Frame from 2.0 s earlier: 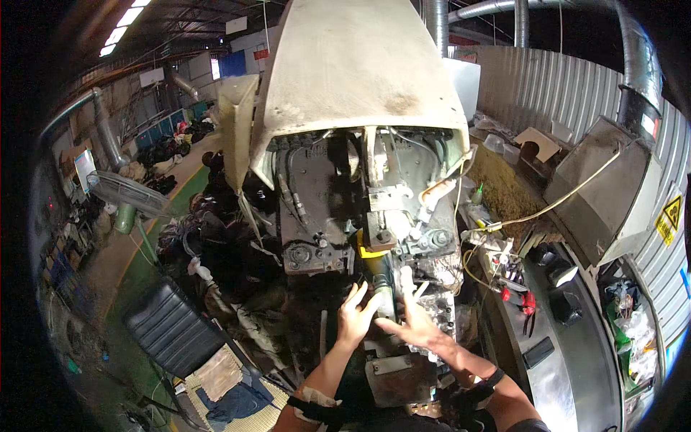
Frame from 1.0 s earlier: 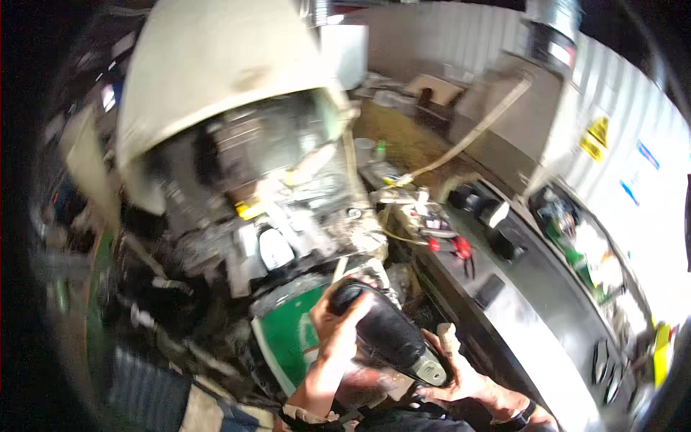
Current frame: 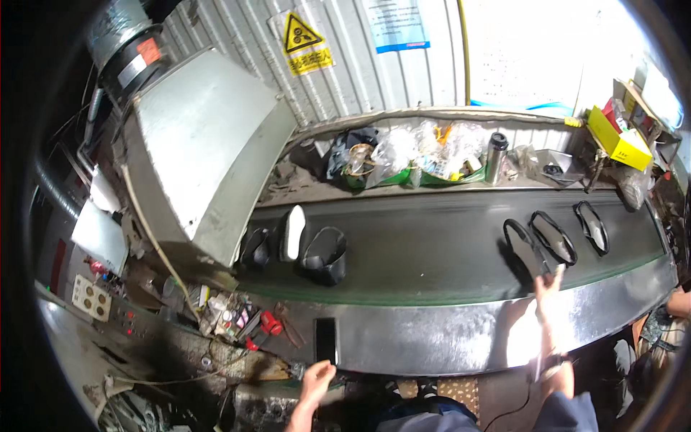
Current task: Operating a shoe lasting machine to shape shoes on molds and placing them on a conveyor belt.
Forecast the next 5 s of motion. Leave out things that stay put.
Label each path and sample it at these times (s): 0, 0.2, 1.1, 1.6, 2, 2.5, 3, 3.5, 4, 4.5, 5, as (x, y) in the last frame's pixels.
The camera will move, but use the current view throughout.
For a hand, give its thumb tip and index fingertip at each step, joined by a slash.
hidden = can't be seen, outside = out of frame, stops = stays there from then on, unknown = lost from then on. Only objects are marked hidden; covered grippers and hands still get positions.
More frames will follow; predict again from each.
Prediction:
black shoe on green last: (525, 251) (556, 253) (556, 253) (556, 253) (556, 253) (556, 253) (556, 253) (556, 253) hidden hidden hidden
black leather shoe upper: (324, 255) (324, 255) (437, 322) (485, 313) (417, 335) (414, 334) (427, 358) (359, 393) outside outside outside
green shoe last with white insole: (293, 232) (293, 232) (293, 232) (403, 310) (443, 362) (431, 360) (446, 385) (374, 431) outside outside outside
left hand: (340, 364)/(336, 358) (349, 297)/(338, 274) (329, 253)/(313, 235) (408, 342)/(420, 332) (397, 294)/(407, 301) (400, 299)/(397, 304) (413, 327)/(404, 327) (297, 379)/(292, 378) outside outside outside
right hand: (554, 285)/(573, 276) (492, 310)/(498, 289) (467, 343)/(472, 338) (512, 329)/(501, 325) (436, 385)/(439, 365) (427, 376)/(450, 347) (443, 401)/(450, 370) (350, 397)/(348, 381) outside outside outside/(218, 430)

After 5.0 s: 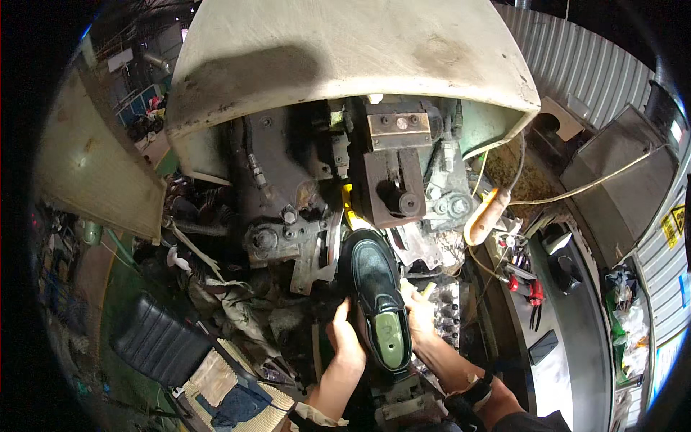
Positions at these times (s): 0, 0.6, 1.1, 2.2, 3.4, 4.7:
green shoe last with white insole: (389, 338) (387, 341) (392, 337) (377, 310) (368, 313) (385, 337)
left hand: (347, 299)/(357, 295) (345, 298)/(355, 294) (291, 338)/(275, 327) (401, 324)/(362, 294) (395, 322)/(357, 295) (391, 307)/(358, 286)
right hand: (401, 289)/(400, 278) (401, 282)/(407, 274) (456, 298)/(452, 294) (429, 329)/(430, 318) (431, 326)/(429, 321) (437, 321)/(439, 316)

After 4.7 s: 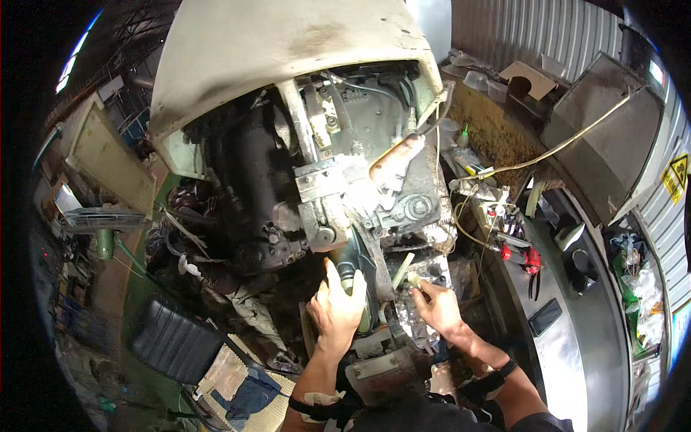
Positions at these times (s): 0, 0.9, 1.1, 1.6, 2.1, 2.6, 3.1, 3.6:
black leather shoe upper: (349, 270) (360, 260) (353, 299) (517, 366) (605, 418) (612, 426) stops
green shoe last with white insole: (360, 308) (368, 284) (383, 329) (542, 366) (603, 422) (613, 425) stops
black leather shoe upper: (581, 270) (581, 270) (581, 270) (581, 270) (581, 270) (580, 279) (573, 386) (573, 393)
green shoe last with white insole: (570, 235) (570, 235) (570, 235) (570, 235) (570, 235) (570, 235) (589, 250) (625, 305)
left hand: (359, 277)/(328, 259) (331, 304)/(330, 292) (331, 296)/(317, 275) (497, 322)/(500, 321) (538, 342)/(533, 338) (583, 316)/(590, 303) (558, 264)/(559, 240) (580, 315)/(592, 315)
right hand: (415, 291)/(418, 287) (352, 320)/(380, 274) (375, 365)/(389, 308) (537, 387)/(548, 362) (601, 431)/outside (567, 398)/(569, 396) (563, 399)/(564, 395) (567, 420)/(568, 415)

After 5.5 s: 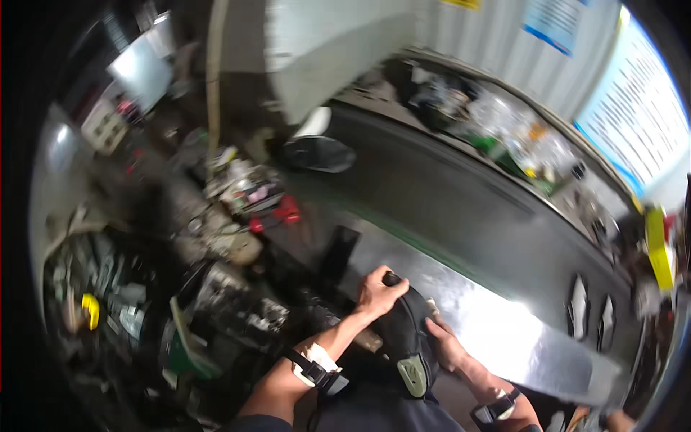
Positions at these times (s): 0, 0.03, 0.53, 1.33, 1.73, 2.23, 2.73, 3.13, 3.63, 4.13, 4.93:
black leather shoe upper: (406, 329) (399, 331) (189, 374) (145, 339) (147, 337) (156, 334) (152, 335) (154, 333) (144, 332) (149, 317) hidden
green shoe last with white insole: (412, 375) (408, 378) (218, 415) (158, 364) (156, 363) (168, 366) (162, 367) (163, 366) (156, 366) (168, 352) hidden
left hand: (405, 281)/(390, 281) (399, 280)/(384, 281) (144, 333)/(157, 333) (147, 353)/(152, 344) (149, 352)/(154, 343) (165, 349)/(169, 341) (162, 348)/(164, 339) (183, 393)/(185, 392) (150, 356)/(156, 342) (161, 348)/(169, 336) (174, 325)/(146, 331)
right hand: (427, 325)/(435, 313) (424, 320)/(427, 311) (203, 348)/(205, 340) (159, 318)/(159, 318) (161, 316)/(161, 316) (158, 317)/(171, 299) (151, 316)/(164, 306) (164, 323)/(169, 315) (157, 322)/(162, 332) (179, 311)/(181, 315) (212, 340)/(216, 314)

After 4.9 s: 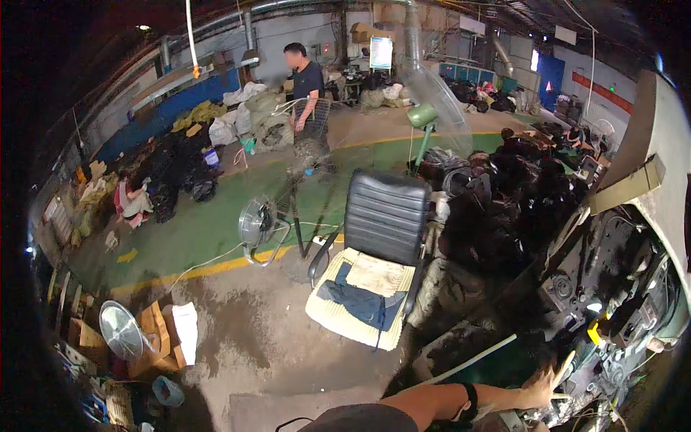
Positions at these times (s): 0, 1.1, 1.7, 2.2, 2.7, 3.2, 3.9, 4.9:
black leather shoe upper: hidden hidden hidden hidden hidden hidden (541, 358) (477, 375)
green shoe last with white insole: hidden hidden hidden hidden (553, 379) (561, 379) hidden (501, 412)
left hand: (555, 394)/(565, 352) (545, 381)/(565, 346) (546, 380)/(566, 344) (547, 383)/(565, 345) (546, 378)/(555, 349) (455, 379)/(455, 369) (513, 353)/(509, 328) (471, 321)/(482, 328)
right hand: (522, 421)/(534, 421) (525, 415)/(536, 411) (526, 413)/(533, 415) (528, 414)/(533, 413) (553, 401)/(563, 393) (548, 369)/(571, 363) (502, 425)/(546, 399) outside/(493, 405)

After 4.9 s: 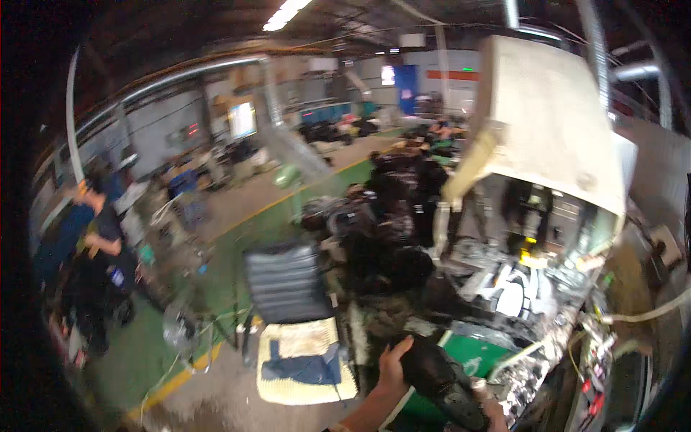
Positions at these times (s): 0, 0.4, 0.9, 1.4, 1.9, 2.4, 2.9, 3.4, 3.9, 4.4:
black leather shoe upper: (437, 378) (544, 398) hidden hidden hidden hidden hidden hidden hidden hidden
green shoe last with white insole: (480, 394) (563, 424) hidden hidden hidden hidden hidden hidden hidden hidden
green shoe last with white insole: hidden (615, 429) (615, 429) (615, 429) hidden hidden hidden hidden hidden outside
left hand: (404, 339)/(419, 339) (544, 362)/(550, 359) outside unknown
right hand: (455, 431)/(471, 392) outside/(568, 420) unknown

